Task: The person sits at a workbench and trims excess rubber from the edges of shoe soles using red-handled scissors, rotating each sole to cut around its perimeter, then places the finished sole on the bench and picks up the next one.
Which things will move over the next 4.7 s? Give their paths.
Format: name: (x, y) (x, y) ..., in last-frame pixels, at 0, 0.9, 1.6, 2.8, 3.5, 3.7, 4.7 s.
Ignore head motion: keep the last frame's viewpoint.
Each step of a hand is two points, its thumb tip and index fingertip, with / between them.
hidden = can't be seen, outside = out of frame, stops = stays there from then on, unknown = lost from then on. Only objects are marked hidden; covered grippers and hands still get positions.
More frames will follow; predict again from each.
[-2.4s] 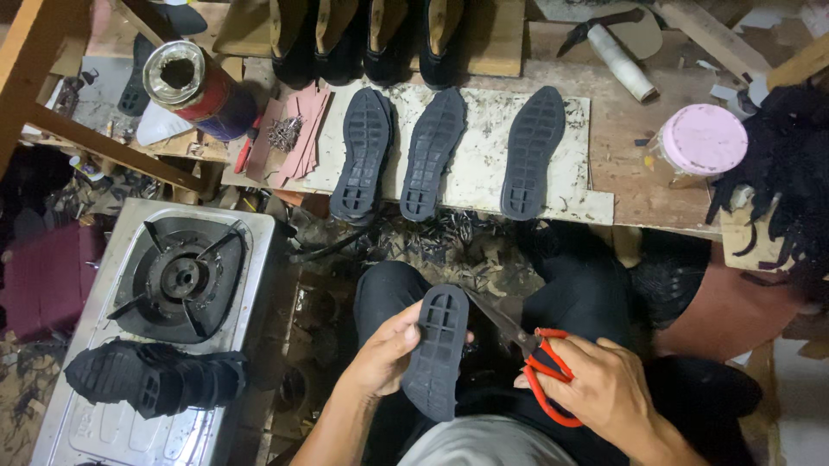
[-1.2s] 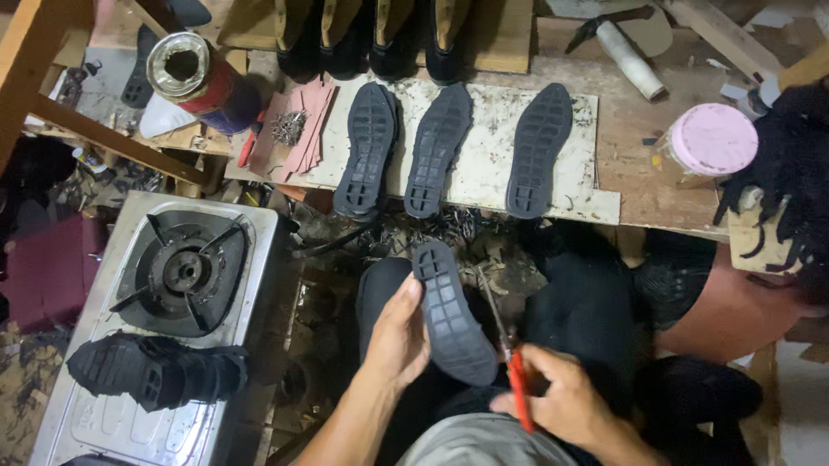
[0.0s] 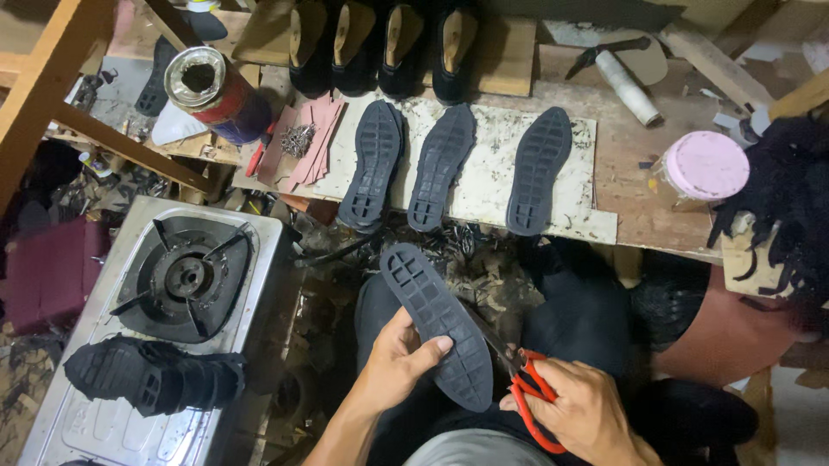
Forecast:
red-handled scissors: (516, 370) (522, 358) (513, 373) (518, 361) (523, 364) (528, 362) (585, 343)
black rubber shoe sole: (440, 326) (451, 326) (448, 327) (431, 315) (429, 318) (426, 317) (454, 292)
left hand: (447, 344)/(449, 306) (457, 346)/(453, 302) (452, 346)/(452, 304) (435, 317)/(426, 286) (434, 320)/(426, 286) (429, 320)/(423, 285) (440, 291)/(442, 260)
right hand: (508, 405)/(524, 372) (505, 387)/(525, 372) (498, 399)/(516, 362) (521, 392)/(540, 342) (521, 397)/(540, 349) (524, 395)/(536, 364) (556, 356)/(563, 357)

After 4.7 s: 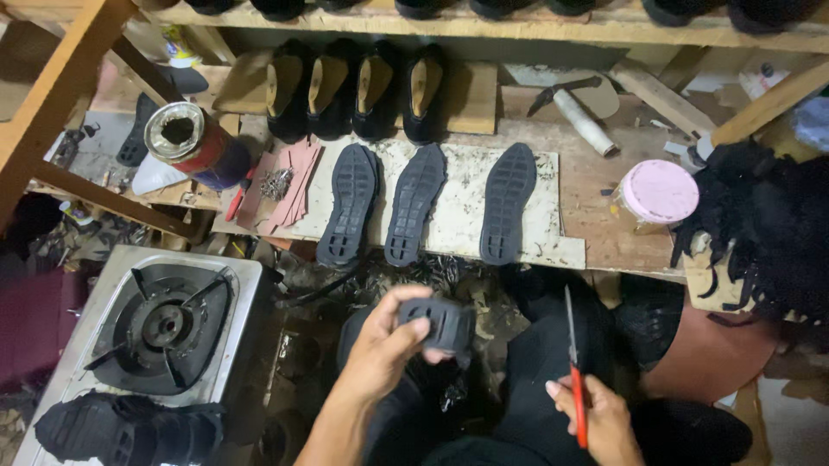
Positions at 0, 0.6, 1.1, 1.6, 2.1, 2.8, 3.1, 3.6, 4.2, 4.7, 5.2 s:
red-handled scissors: (574, 368) (537, 371) (538, 373) (555, 361) (532, 376) (500, 386) (495, 392) (491, 392) (497, 391) (505, 399) (508, 393)
black rubber shoe sole: (435, 325) (507, 200) stops
black rubber shoe sole: (413, 203) (413, 203) (413, 203) (437, 216) (471, 346) (447, 356) (443, 358) (441, 366) (445, 375) (444, 371) (436, 372)
left hand: (422, 325)/(423, 293) (500, 234)/(486, 209) (440, 241)/(424, 209) (424, 281)/(423, 238) (466, 335)/(466, 311) (430, 343)/(429, 326) (427, 356)/(427, 334) (425, 357)/(429, 342) (434, 369)/(440, 356) stops
right hand: (546, 383)/(554, 383) (503, 380)/(523, 385) (505, 376)/(519, 370) (499, 369)/(508, 353) (511, 405)/(520, 380) (494, 424)/(502, 362) (488, 439)/(499, 376) (485, 439)/(496, 377) (490, 442)/(501, 372) (504, 448)/(509, 382) (506, 440)/(507, 371)

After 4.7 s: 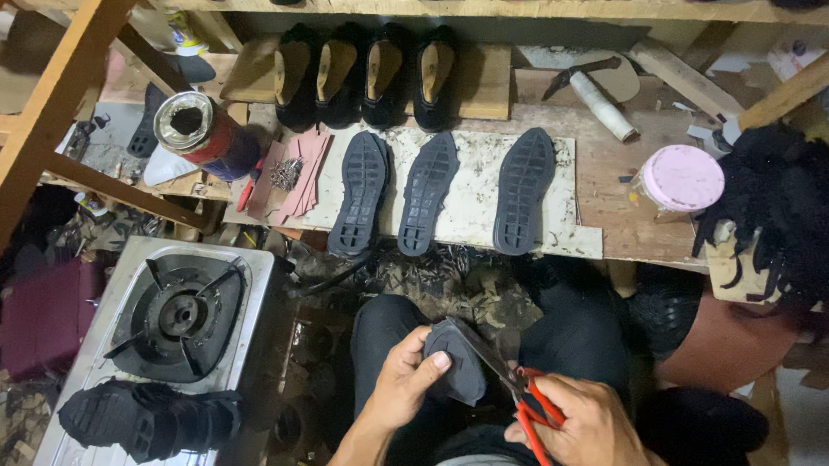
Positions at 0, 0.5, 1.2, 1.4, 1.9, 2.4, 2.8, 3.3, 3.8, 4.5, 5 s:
red-handled scissors: (517, 388) (520, 383) (528, 388) (535, 394) (536, 398) (546, 410) (529, 369) (552, 348) (521, 405) (511, 396) (518, 406)
black rubber shoe sole: (456, 361) (448, 362) (448, 364) (440, 365) (450, 374) (457, 386) (495, 401) (467, 325) (409, 301) (414, 322) (411, 322)
left hand: (446, 356)/(453, 343) (440, 358)/(451, 343) (441, 362)/(451, 351) (437, 366)/(450, 334) (443, 383)/(460, 305) (445, 395)/(473, 314) (488, 411)/(505, 329) (449, 345)/(459, 314) (404, 321)/(388, 286) (412, 341)/(398, 304) (410, 345)/(400, 306)
right hand: (516, 436)/(521, 372) (518, 428)/(519, 361) (527, 438)/(530, 379) (542, 448)/(556, 408) (542, 453)/(556, 414) outside/(576, 432) (516, 424)/(524, 399) (515, 389)/(526, 373) (518, 446)/(521, 409) (502, 436)/(518, 404) (517, 449)/(535, 429)

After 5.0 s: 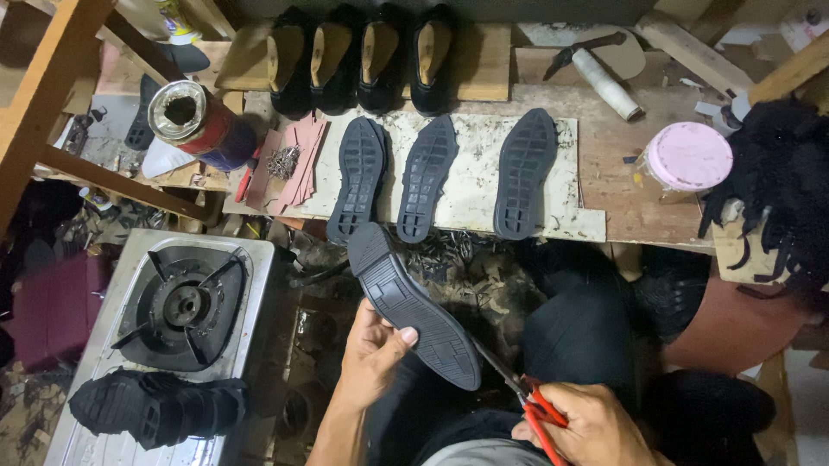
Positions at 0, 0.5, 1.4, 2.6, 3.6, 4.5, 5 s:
red-handled scissors: (522, 391) (513, 381) (520, 402) (517, 400) (513, 387) (506, 367) (498, 361)
black rubber shoe sole: (413, 309) (423, 317) (410, 331) (450, 359) (451, 365) (451, 335) (459, 357)
left hand: (413, 332)/(402, 294) (424, 339)/(414, 298) (415, 343)/(403, 300) (434, 336)/(445, 311) (444, 344)/(442, 313) (420, 324)/(426, 300) (442, 347)/(450, 324)
right hand: (520, 432)/(539, 413) (506, 428)/(516, 381) (515, 447)/(520, 397) (514, 436)/(513, 412) (513, 407)/(509, 386) (502, 406)/(512, 348) (490, 409)/(497, 345)

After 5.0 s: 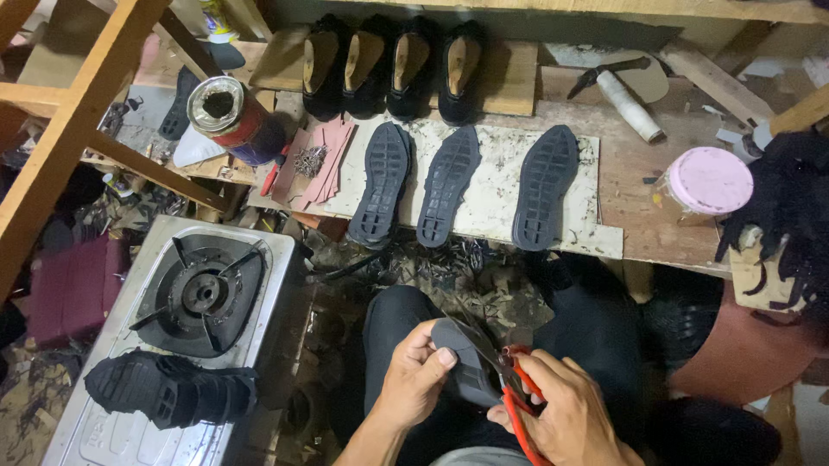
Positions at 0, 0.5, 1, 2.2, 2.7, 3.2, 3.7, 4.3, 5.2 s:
red-handled scissors: (505, 370) (537, 392) (560, 393) (519, 380) (526, 402) (510, 399) (508, 406) (508, 411) (515, 405)
black rubber shoe sole: (466, 364) (461, 363) (456, 366) (369, 313) (399, 303) (420, 322) (415, 319) (413, 330) (431, 348)
left hand: (451, 352)/(459, 330) (453, 362)/(466, 344) (452, 369)/(469, 341) (436, 331)/(436, 313) (441, 353)/(435, 318) (452, 377)/(452, 335) (430, 345)/(424, 307) (430, 346)/(422, 316) (451, 367)/(445, 336)
right hand: (495, 418)/(505, 354) (534, 445)/(539, 387) (567, 447)/(573, 392) (513, 421)/(528, 357) (526, 445)/(533, 414) (502, 446)/(514, 383) (501, 447)/(512, 391) (504, 435)/(510, 408) (512, 437)/(519, 396)

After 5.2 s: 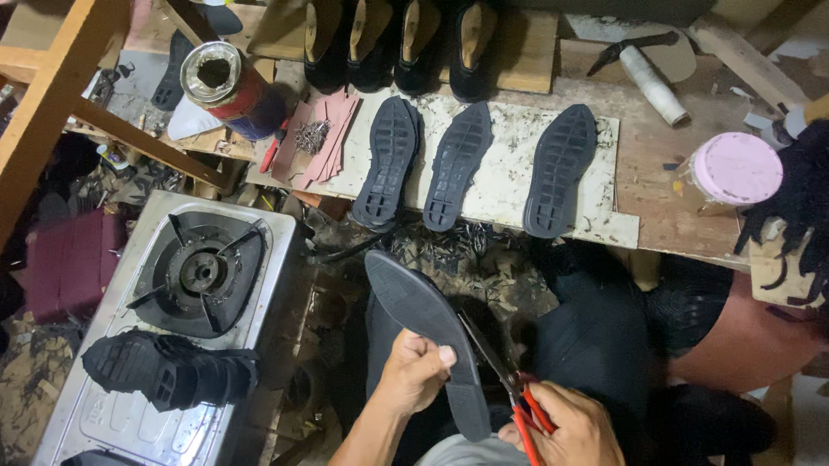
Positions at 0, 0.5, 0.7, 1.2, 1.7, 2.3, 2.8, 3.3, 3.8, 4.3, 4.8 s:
red-handled scissors: (516, 390) (520, 385) (514, 377) (531, 381) (562, 369) (536, 380) (542, 376) (539, 371) (530, 376) (518, 388) (526, 385)
black rubber shoe sole: (434, 334) (441, 345) (453, 352) (451, 351) (495, 199) (550, 161) (559, 171) stops
black rubber shoe sole: (456, 166) (456, 166) (456, 166) (456, 166) (456, 166) (456, 166) (454, 159) (485, 222) (421, 273) (437, 301) (423, 305)
left hand: (453, 351)/(448, 320) (458, 368)/(462, 338) (470, 374)/(471, 346) (465, 376)/(472, 349) (501, 253)/(495, 204) (539, 212)/(522, 173) (482, 193)/(460, 163) (468, 264)/(486, 245) (444, 308)/(438, 278) (454, 340)/(452, 303) (433, 319)/(432, 299)
right hand: (512, 421)/(520, 381) (510, 417)/(523, 376) (507, 418)/(519, 366) (519, 417)/(535, 393) (545, 384)/(564, 388) (525, 383)/(548, 354) (521, 389)/(542, 363) (524, 387)/(545, 360) (524, 407)/(530, 387) (508, 424)/(522, 382) (512, 417)/(525, 395)

